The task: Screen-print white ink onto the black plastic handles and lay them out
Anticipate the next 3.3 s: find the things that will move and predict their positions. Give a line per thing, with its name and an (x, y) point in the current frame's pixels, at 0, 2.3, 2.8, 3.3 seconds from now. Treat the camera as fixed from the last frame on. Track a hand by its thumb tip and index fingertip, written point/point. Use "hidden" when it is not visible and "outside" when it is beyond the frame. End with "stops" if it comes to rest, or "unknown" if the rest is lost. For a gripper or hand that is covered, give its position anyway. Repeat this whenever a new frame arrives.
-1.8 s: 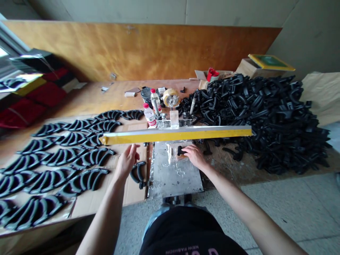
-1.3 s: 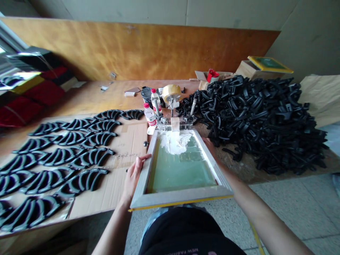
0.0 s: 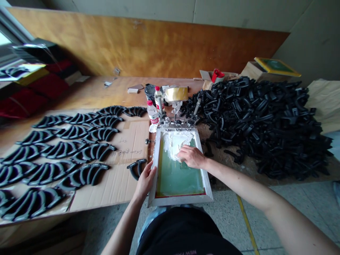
hinged aluminium screen-printing frame: (180, 163) (181, 131) (179, 163) (179, 165)
small wooden squeegee: (180, 155) (179, 118) (178, 130) (176, 146)
left hand: (157, 166)/(155, 162) (135, 130)/(148, 131) (158, 166)/(153, 158) (157, 165)/(154, 160)
right hand: (181, 157)/(179, 158) (179, 155)/(178, 149) (178, 136)/(177, 130) (180, 152)/(179, 154)

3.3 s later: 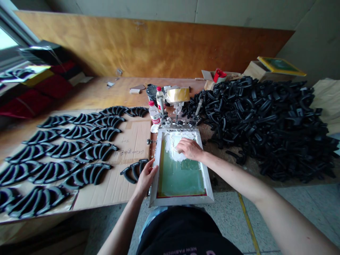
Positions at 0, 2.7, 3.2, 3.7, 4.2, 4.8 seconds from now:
hinged aluminium screen-printing frame: (181, 165) (181, 165) (180, 164) (181, 165) (184, 130) (182, 133)
small wooden squeegee: (178, 147) (178, 129) (181, 153) (177, 142) (179, 118) (179, 118)
black plastic handle: hidden hidden hidden hidden (182, 152) (117, 189)
left hand: (158, 166)/(156, 160) (154, 163)/(154, 158) (158, 167)/(156, 161) (158, 166)/(155, 160) (139, 133)/(149, 128) (120, 187)/(129, 188)
right hand: (182, 153)/(180, 155) (200, 134)/(199, 128) (183, 154)/(182, 155) (179, 147)/(177, 144) unknown

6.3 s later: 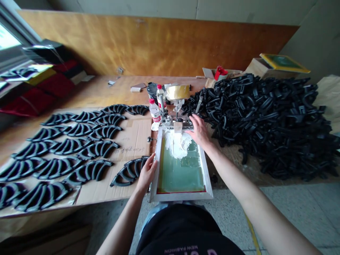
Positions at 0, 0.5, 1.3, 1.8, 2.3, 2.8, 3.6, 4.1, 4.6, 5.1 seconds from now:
hinged aluminium screen-printing frame: (180, 161) (180, 160) (183, 150) (189, 125) stops
small wooden squeegee: (178, 128) (182, 148) (179, 116) stops
black plastic handle: (143, 161) (143, 161) (143, 161) (143, 161) (140, 162) (134, 156) (134, 157) stops
black plastic handle: (131, 169) (131, 169) (131, 169) (131, 169) (131, 169) (131, 169) (131, 169) (131, 169) (126, 165) (125, 164)
black plastic handle: hidden hidden hidden (174, 150) (108, 198) (106, 187) stops
left hand: (157, 161)/(155, 155) (158, 161)/(158, 157) (143, 139)/(153, 141) (164, 155)/(169, 158) (108, 192)/(121, 200) (109, 187)/(113, 194) (120, 184)/(118, 180) stops
right hand: (189, 129)/(190, 118) (183, 152)/(184, 153) (205, 121)/(204, 119) (181, 154)/(179, 153) (137, 173)/(140, 169) (133, 169)/(135, 164) (130, 169)/(135, 165) (133, 169)/(136, 166) (123, 182)/(123, 174) (124, 180)/(124, 175)

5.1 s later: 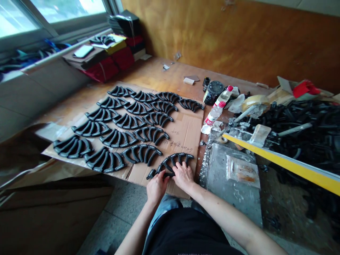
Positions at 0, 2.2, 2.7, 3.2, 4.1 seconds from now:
hinged aluminium screen-printing frame: (272, 154) (272, 154) (272, 154) (272, 154) (264, 189)
black plastic handle: (187, 159) (197, 119) stops
black plastic handle: (180, 158) (193, 117) stops
black plastic handle: (173, 159) (189, 116) stops
black plastic handle: (167, 164) (184, 115) stops
black plastic handle: (162, 168) (179, 115) stops
black plastic handle: (155, 174) hidden hidden (189, 159) hidden
black plastic handle: hidden (284, 156) (275, 163) (262, 174) hidden
right hand: (173, 177)/(173, 171) (279, 158)/(285, 151) (271, 179)/(273, 173) (264, 180)/(262, 176) (285, 163)/(279, 155)

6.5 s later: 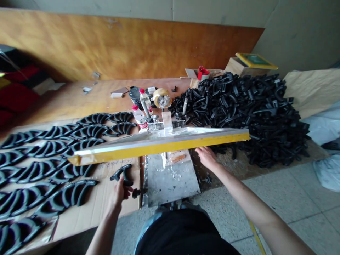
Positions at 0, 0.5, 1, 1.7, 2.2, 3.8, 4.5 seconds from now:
hinged aluminium screen-printing frame: (166, 142) (166, 142) (172, 167) (173, 168) (173, 168) (169, 137) (173, 167)
small wooden squeegee: (167, 121) (167, 121) (167, 121) (173, 156) (166, 143) (164, 124) (164, 124)
black plastic handle: hidden (173, 154) hidden hidden hidden (118, 184) (106, 189)
right hand: (198, 156)/(194, 155) (178, 155)/(175, 154) (193, 135)/(190, 132) (176, 157)/(175, 160) (170, 147)/(165, 142) (192, 148)/(188, 144) (191, 136)/(192, 135)

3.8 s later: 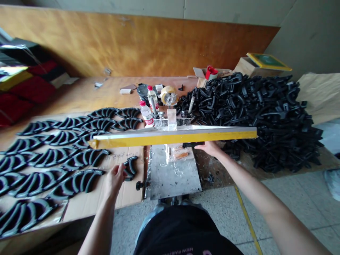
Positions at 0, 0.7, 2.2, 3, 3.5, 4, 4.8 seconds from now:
hinged aluminium screen-printing frame: (173, 135) (176, 164) (177, 139) (179, 136) (179, 136) (179, 158) (176, 164)
small wooden squeegee: (172, 118) (172, 118) (172, 118) (172, 118) (172, 118) (172, 118) (171, 147)
black plastic handle: (124, 175) (116, 175) stops
black plastic handle: (191, 145) hidden hidden (111, 191) (119, 183) (109, 184) (109, 184)
left hand: (125, 161)/(128, 165) (136, 157)/(145, 157) (130, 138)/(140, 134) (116, 185)/(122, 193) (123, 162)/(126, 167) (133, 151)/(144, 151) (152, 169)/(150, 163)
right hand: (195, 147)/(192, 142) (196, 135)/(196, 134) (196, 128)/(195, 125) unknown

